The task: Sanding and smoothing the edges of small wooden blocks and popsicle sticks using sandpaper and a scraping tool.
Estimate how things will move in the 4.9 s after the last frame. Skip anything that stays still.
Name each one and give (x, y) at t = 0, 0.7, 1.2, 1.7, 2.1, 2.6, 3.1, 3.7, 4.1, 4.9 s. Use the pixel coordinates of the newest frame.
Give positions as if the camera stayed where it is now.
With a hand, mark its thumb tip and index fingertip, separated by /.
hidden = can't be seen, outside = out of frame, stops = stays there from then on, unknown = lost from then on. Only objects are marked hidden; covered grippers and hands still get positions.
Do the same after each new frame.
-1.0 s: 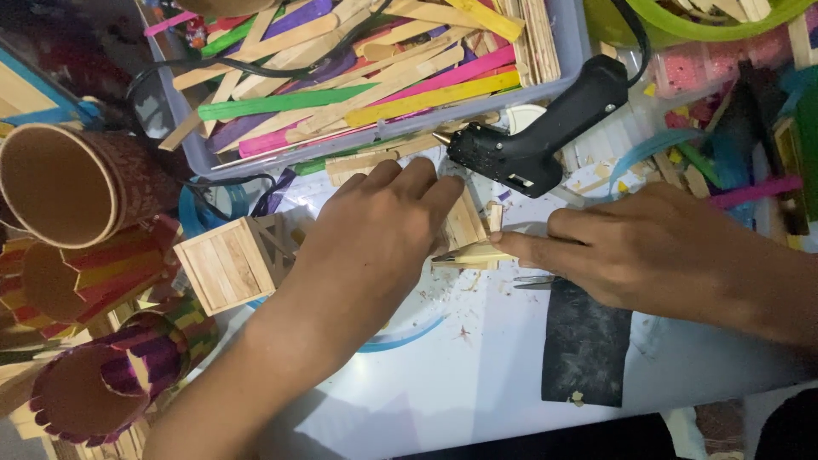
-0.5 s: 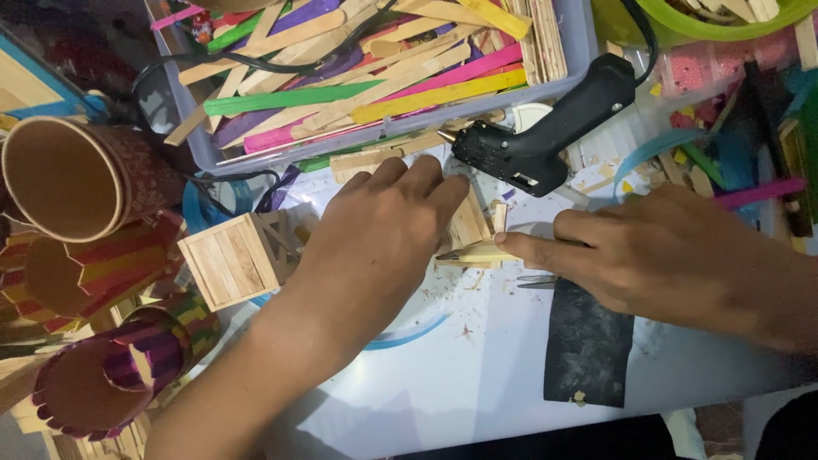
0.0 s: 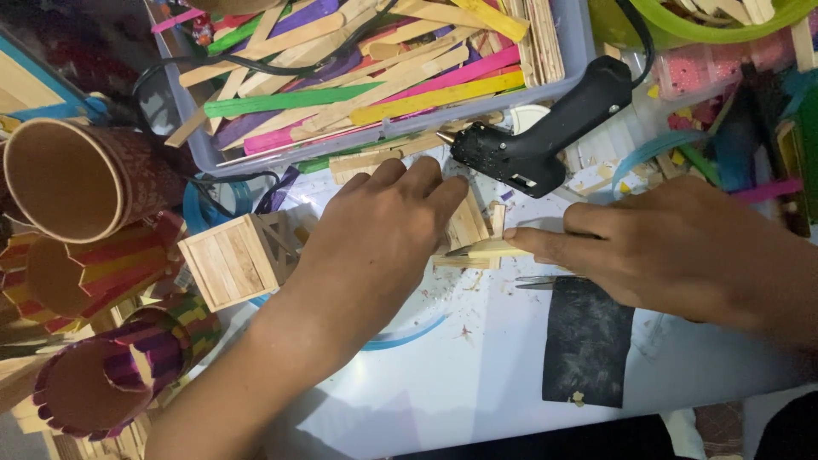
pale yellow utility knife: (504, 248) (520, 242) (531, 240) (539, 238) (548, 236) (555, 234) (501, 258) (492, 251) (493, 252) (520, 243)
left hand: (406, 222)/(444, 205) (414, 222)/(444, 204) (392, 223)/(443, 205) (395, 224)/(442, 209) (393, 224)/(443, 207) (407, 221)/(445, 206) (400, 225)/(445, 202) (397, 221)/(443, 204) (396, 219)/(444, 205) (387, 222)/(444, 204)
right hand: (585, 249)/(518, 230) (607, 254)/(535, 229) (626, 266)/(549, 232) (634, 263)/(554, 228) (641, 267)/(562, 229) (675, 284)/(574, 227) (600, 249)/(512, 238) (597, 243)/(501, 237) (581, 253)/(506, 238) (608, 260)/(535, 231)

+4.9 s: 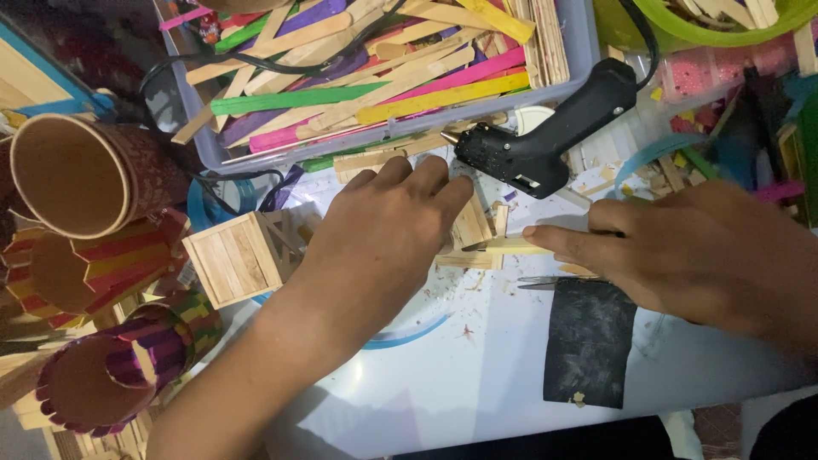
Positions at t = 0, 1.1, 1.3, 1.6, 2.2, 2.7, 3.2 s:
pale yellow utility knife: (521, 244) (541, 239) (543, 239) (555, 235) (561, 269) (630, 266) (650, 221)
small wooden popsicle-stick box: (469, 230) (469, 232) (468, 231) (469, 230) (470, 233) (476, 241) (548, 248)
left hand: (390, 222)/(447, 205) (393, 220)/(448, 202) (394, 221)/(446, 203) (392, 224)/(445, 207) (439, 257)/(461, 188) (461, 287)/(477, 208) (560, 296)/(569, 196)
right hand: (609, 262)/(536, 233) (633, 262)/(553, 232) (634, 262)/(557, 232) (688, 294)/(570, 222) (662, 286)/(579, 256) (689, 273)/(635, 242) (585, 268)/(592, 275)

